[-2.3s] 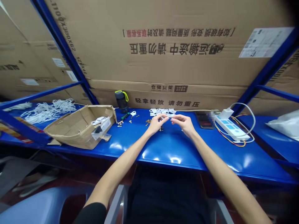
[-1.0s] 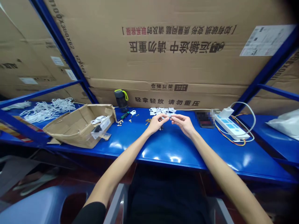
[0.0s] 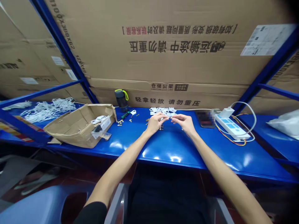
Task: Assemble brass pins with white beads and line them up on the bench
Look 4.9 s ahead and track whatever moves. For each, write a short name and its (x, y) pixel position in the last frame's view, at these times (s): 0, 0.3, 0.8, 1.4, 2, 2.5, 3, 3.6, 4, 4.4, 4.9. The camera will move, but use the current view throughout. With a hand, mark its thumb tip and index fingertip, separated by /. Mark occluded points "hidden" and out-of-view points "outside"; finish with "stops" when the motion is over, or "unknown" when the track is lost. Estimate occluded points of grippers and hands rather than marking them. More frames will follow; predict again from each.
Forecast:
brass pin: (170, 118) (170, 118) (170, 118) (170, 119) (169, 129) stops
white bead: (171, 118) (171, 119) (171, 119) (170, 119) (168, 129) stops
left hand: (169, 119)/(169, 118) (169, 119)/(170, 119) (169, 119)/(170, 119) (169, 120)/(170, 120) (165, 117)/(166, 118) (164, 116)/(164, 118) (149, 115)/(149, 116) (147, 126)/(144, 124) (147, 126)/(146, 125) (147, 125)/(147, 124) (148, 123)/(147, 124)
right hand: (172, 119)/(172, 118) (172, 120)/(171, 119) (171, 120)/(172, 119) (171, 120)/(171, 120) (170, 129)/(170, 129) (170, 129)/(170, 130) (172, 127)/(171, 128) (183, 128)/(182, 127) (183, 131)/(183, 130) stops

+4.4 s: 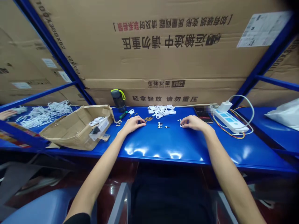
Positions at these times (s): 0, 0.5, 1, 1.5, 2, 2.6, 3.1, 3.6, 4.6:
brass pin: (146, 123) (147, 122) (161, 118) (170, 116) (169, 115) (166, 115) (168, 116) stops
white bead: hidden hidden hidden hidden hidden (182, 124) (175, 120) (173, 116) (172, 116)
left hand: (146, 124)/(145, 123) (147, 122)/(146, 123) (160, 119)/(160, 119) (170, 117)/(170, 116) (169, 116)/(168, 116) (166, 115)/(165, 116) (168, 117)/(167, 117) stops
right hand: (182, 127)/(181, 126) (181, 127)/(181, 126) (169, 118)/(167, 118) (172, 116)/(172, 118) (175, 120)/(175, 120) (182, 126)/(181, 126) (176, 120)/(176, 121) (173, 117)/(173, 119) (173, 116)/(172, 117)

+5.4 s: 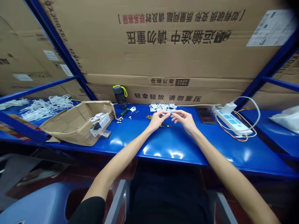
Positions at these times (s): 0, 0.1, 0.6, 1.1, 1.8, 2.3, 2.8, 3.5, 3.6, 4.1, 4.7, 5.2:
brass pin: (171, 114) (170, 114) (171, 114) (170, 114) (171, 116) (171, 116) (171, 117) (170, 120) (170, 120) (169, 123) stops
white bead: (171, 114) (172, 114) (172, 114) (171, 114) (172, 116) (172, 116) (171, 117) (171, 120) (171, 120) (168, 123) stops
left hand: (171, 114)/(170, 115) (171, 114)/(170, 115) (171, 115)/(170, 115) (171, 115)/(170, 114) (171, 116)/(171, 116) (171, 116)/(171, 116) (171, 118)/(171, 117) (170, 120)/(169, 120) (169, 120)/(169, 121) (167, 115)/(168, 114) (161, 112)/(161, 109) (151, 119)/(151, 117)
right hand: (174, 115)/(172, 113) (173, 116)/(172, 113) (173, 116)/(173, 114) (173, 116)/(173, 115) (172, 117)/(172, 116) (173, 116)/(173, 117) (172, 117)/(172, 118) (172, 120)/(171, 121) (172, 121)/(171, 121) (171, 124)/(170, 124) (170, 124)/(170, 125) (184, 117)/(180, 117)

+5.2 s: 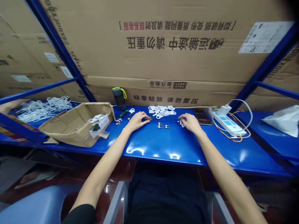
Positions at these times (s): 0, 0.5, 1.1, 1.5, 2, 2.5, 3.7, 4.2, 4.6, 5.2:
brass pin: hidden hidden hidden (148, 119) (162, 119) (169, 118) (169, 118) (169, 117) stops
white bead: hidden hidden hidden (179, 121) (168, 117) (171, 118) (170, 119) (170, 116) stops
left hand: (150, 121)/(149, 119) (148, 119)/(149, 119) (148, 119)/(148, 119) (149, 119)/(148, 120) (161, 119)/(161, 120) (170, 118)/(170, 118) (168, 120)/(169, 119) (168, 118)/(169, 117) stops
right hand: (182, 119)/(178, 119) (179, 122)/(178, 122) (180, 122)/(179, 122) (180, 121)/(179, 122) (169, 119)/(168, 119) (171, 117)/(171, 118) (171, 118)/(171, 118) (172, 116)/(172, 116) stops

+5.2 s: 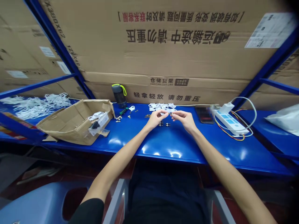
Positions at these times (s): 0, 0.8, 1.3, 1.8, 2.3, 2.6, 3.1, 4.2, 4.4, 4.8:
brass pin: (169, 114) (169, 114) (170, 115) (170, 116) (170, 117) (170, 119) (168, 122) stops
white bead: (171, 114) (171, 114) (171, 115) (170, 116) (170, 117) (169, 119) (167, 122) stops
left hand: (169, 114)/(168, 115) (170, 114)/(169, 115) (170, 116)/(169, 116) (170, 116)/(170, 116) (170, 117)/(169, 116) (168, 116)/(168, 116) (167, 116)/(167, 117) (156, 115)/(156, 115) (151, 116)/(151, 116) (151, 117)/(151, 116)
right hand: (173, 116)/(172, 114) (172, 116)/(172, 114) (171, 116)/(171, 116) (171, 117)/(170, 117) (171, 117)/(171, 117) (171, 119)/(170, 120) (170, 122)/(169, 122) (182, 116)/(180, 116) (184, 117)/(182, 118) (182, 118)/(179, 117)

